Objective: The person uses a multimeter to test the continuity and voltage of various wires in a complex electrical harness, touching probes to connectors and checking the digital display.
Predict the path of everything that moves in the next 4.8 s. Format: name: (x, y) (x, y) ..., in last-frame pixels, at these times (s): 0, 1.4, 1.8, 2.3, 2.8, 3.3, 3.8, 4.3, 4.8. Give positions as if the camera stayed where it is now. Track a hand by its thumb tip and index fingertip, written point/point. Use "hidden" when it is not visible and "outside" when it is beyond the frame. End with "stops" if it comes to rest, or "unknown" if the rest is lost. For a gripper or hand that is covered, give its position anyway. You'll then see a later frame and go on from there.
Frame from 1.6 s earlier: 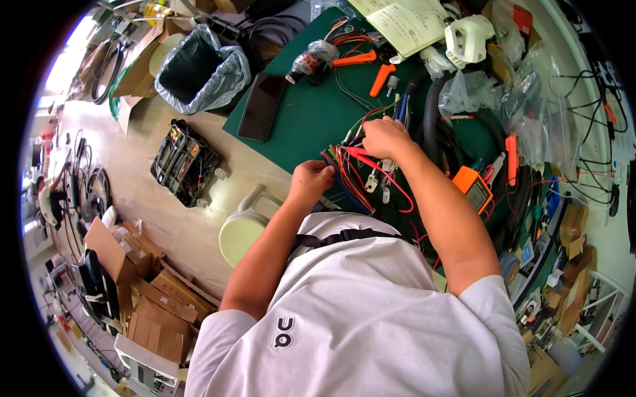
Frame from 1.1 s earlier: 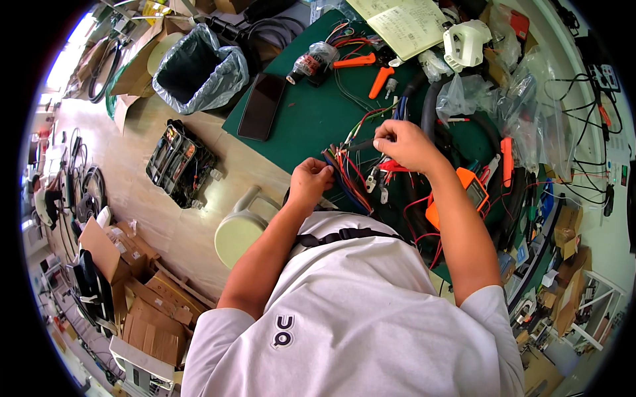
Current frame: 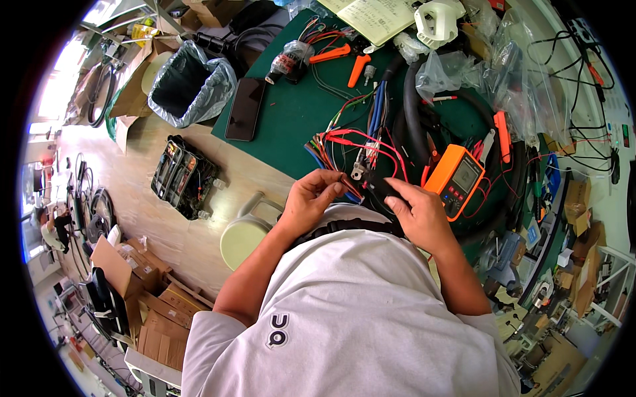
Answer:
red alligator clip test lead: (339, 136) (397, 151) (395, 174) (391, 174) (385, 168) (390, 169) (390, 179) (385, 178) (385, 178)
black alligator clip test lead: (381, 188) (360, 171) (360, 176) (350, 182) (337, 185) (328, 184) (323, 184) (322, 179) (326, 178)
left hand: (339, 184)/(342, 177) (334, 190)/(338, 186) (339, 191)/(342, 186) (327, 201)/(330, 199) (315, 203)/(317, 202) (308, 197)/(310, 196) (309, 196)/(310, 194) (313, 189)/(313, 180) (315, 188)/(312, 183)
right hand: (390, 200)/(389, 181) (430, 158)/(429, 165) (414, 192)/(423, 196) (405, 185)/(416, 168) (382, 176)/(390, 177) (389, 178)/(397, 180) (403, 199)/(413, 188) (440, 221)/(444, 209) (435, 225)/(440, 211)

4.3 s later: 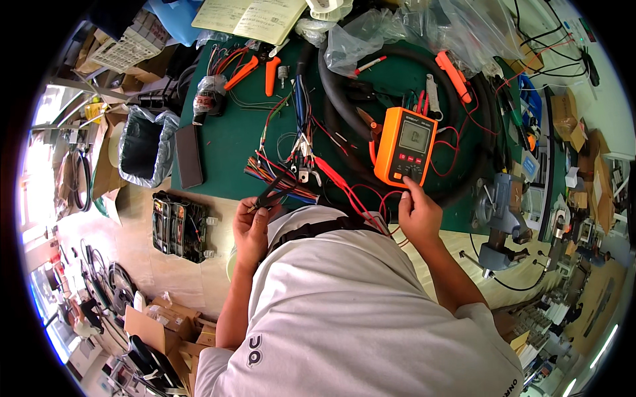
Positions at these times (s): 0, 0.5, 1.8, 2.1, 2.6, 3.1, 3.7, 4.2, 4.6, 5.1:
red alligator clip test lead: (329, 172) (329, 172) (330, 171) (330, 169) (345, 173) (325, 188) (323, 98) (320, 109) (333, 93) (338, 67)
black alligator clip test lead: (268, 196) (271, 193) (273, 192) (275, 193) (281, 195) hidden hidden hidden hidden hidden
cable harness end with terminal lugs: (302, 114) (302, 114) (302, 114) (302, 114) (302, 114) (302, 114) (300, 104) (303, 104) (306, 104) (286, 76)
cable harness end with bare multicolored wires: (277, 179) (276, 177) (276, 175) (278, 174) (277, 175) (290, 186) stops
left hand: (263, 208)/(261, 200) (264, 207)/(261, 202) (266, 207)/(264, 202) (267, 208)/(266, 206) (275, 213)/(275, 210) (286, 157)/(285, 155) (308, 146)/(295, 135) (304, 140)/(303, 140) (323, 142)/(303, 141) (262, 120)/(252, 115)
right hand: (406, 193)/(406, 178) (403, 199)/(403, 183) (332, 185)/(340, 173) (324, 177)/(331, 193) (333, 189)/(347, 202) (315, 200)/(318, 199) (306, 115)/(321, 115) (308, 121)/(318, 126) (316, 105)/(316, 113) (324, 84)/(323, 92)

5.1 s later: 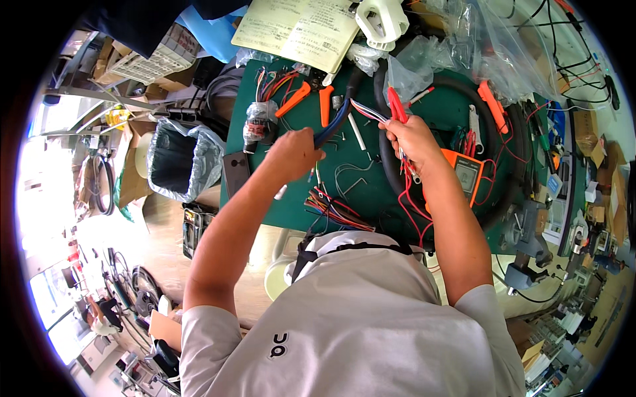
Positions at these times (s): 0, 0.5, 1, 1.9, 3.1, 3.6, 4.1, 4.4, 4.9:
red alligator clip test lead: (396, 105) (382, 109) (380, 121) (369, 136) (400, 191) (392, 194) hidden hidden hidden
cable harness end with terminal lugs: (346, 112) (337, 108) (343, 115) (342, 129) (344, 122) (343, 125) (341, 134) stops
left hand: (320, 154)/(308, 147) (303, 140)/(293, 120) (306, 145)/(315, 118) (352, 150)/(353, 153) (346, 121)/(359, 131) (352, 133)/(362, 140) (343, 157)/(346, 156) (349, 160)/(353, 163) (358, 157)/(356, 160)
right hand: (384, 123)/(382, 131) (373, 126)/(368, 132) (376, 135)/(379, 146) (362, 149)/(358, 160) (396, 202)/(398, 200) (389, 207)/(398, 205) (366, 186)/(371, 183) (349, 180)/(350, 185) (373, 177)/(365, 180)

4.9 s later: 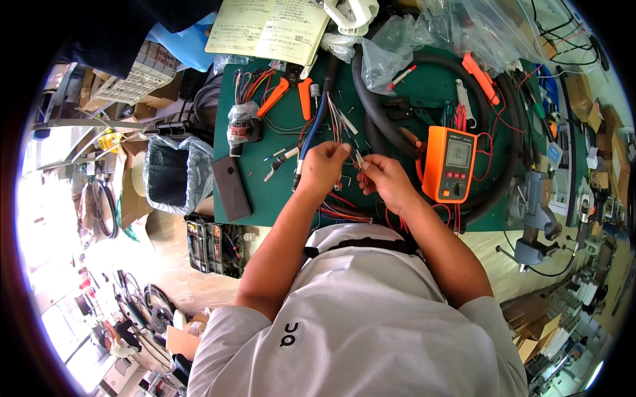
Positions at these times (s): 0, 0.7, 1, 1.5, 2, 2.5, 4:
cable harness end with terminal lugs: (328, 121) (328, 122) (328, 122) (328, 122) (329, 122) (328, 128) (324, 136)
cable harness end with bare multicolored wires: (343, 211) (343, 211) (343, 211) (343, 211) (343, 211) (343, 211) (325, 209)
left hand: (345, 145)/(344, 149) (349, 148)/(353, 153) (348, 146)/(354, 153) (345, 144)/(350, 148) (351, 152)/(353, 156) (346, 169)/(347, 173) (337, 238)/(331, 232)
right hand: (363, 164)/(356, 168) (359, 169)/(355, 177) (357, 170)/(353, 178) (357, 172)/(354, 180) (360, 170)/(356, 180) (362, 178)/(362, 183) (348, 210)/(333, 190)

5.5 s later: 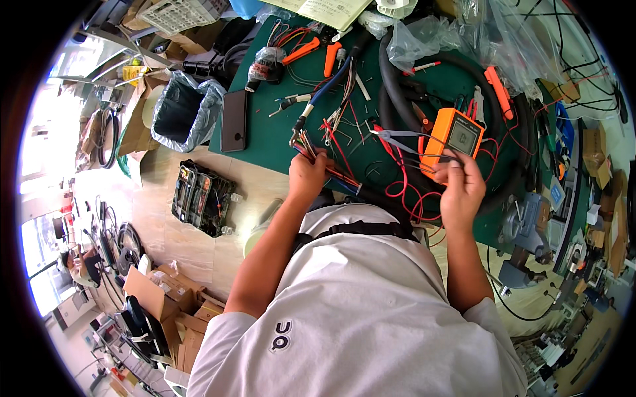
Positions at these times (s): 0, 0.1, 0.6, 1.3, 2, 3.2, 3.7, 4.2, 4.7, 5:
black alligator clip test lead: (393, 137) (396, 139) (408, 145) hidden hidden (283, 129) hidden hidden hidden hidden
left hand: (325, 154)/(327, 159) (331, 151)/(336, 148) (318, 170)/(327, 169) (286, 191)/(286, 194) (264, 210)/(255, 223) (264, 234)/(262, 228) (272, 208)/(262, 211) (273, 206)/(259, 212) (277, 202)/(264, 208) (283, 200)/(271, 205)
right hand: (450, 162)/(443, 150) (457, 163)/(451, 153) (467, 160)/(462, 151) (417, 216)/(414, 209) (337, 272)/(333, 289) (309, 230)/(315, 233) (298, 207)/(304, 210) (306, 209)/(311, 212) (316, 206)/(321, 208) (327, 199)/(332, 200)

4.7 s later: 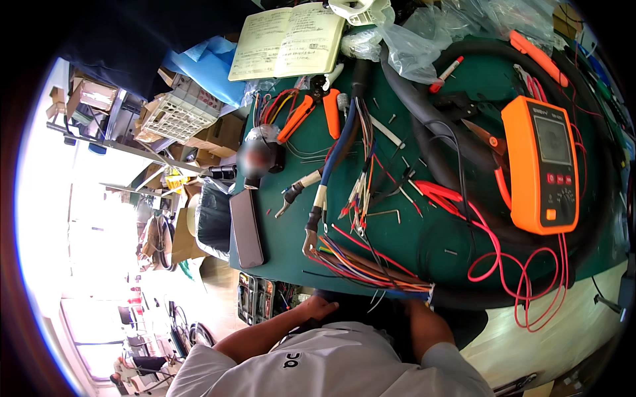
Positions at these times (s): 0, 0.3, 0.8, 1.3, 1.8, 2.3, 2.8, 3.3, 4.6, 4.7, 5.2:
black alligator clip test lead: hidden hidden hidden hidden hidden (389, 190) (389, 195) (399, 187) (413, 229) (424, 217) (498, 182)
cable harness end with terminal lugs: (350, 149) (350, 149) (350, 149) (350, 149) (350, 149) (350, 149) (350, 149) (350, 149) (350, 149) (350, 149) (357, 135)
cable harness end with bare multicolored wires: (366, 268) (366, 268) (366, 268) (355, 251) (372, 280) (387, 294) (384, 291) (373, 294) (358, 298) (357, 295) (356, 292)
left hand: (337, 306)/(324, 314) (345, 301)/(333, 308) (344, 304)/(333, 308) (337, 302)/(332, 302) (330, 315)/(329, 311) (365, 255)/(382, 238) (356, 248)/(370, 237) (360, 260)/(367, 240) (322, 279)/(334, 272) (314, 267)/(329, 255) (363, 174)/(365, 184)
right hand: (390, 292)/(397, 293) (400, 282)/(407, 282) (388, 331)/(389, 329) (376, 263)/(386, 254) (443, 293)/(431, 283) (447, 323)/(435, 309) (422, 331)/(421, 317) (382, 313)/(386, 313) (398, 255)/(387, 238) (404, 251)/(397, 233) (432, 243)/(447, 206)

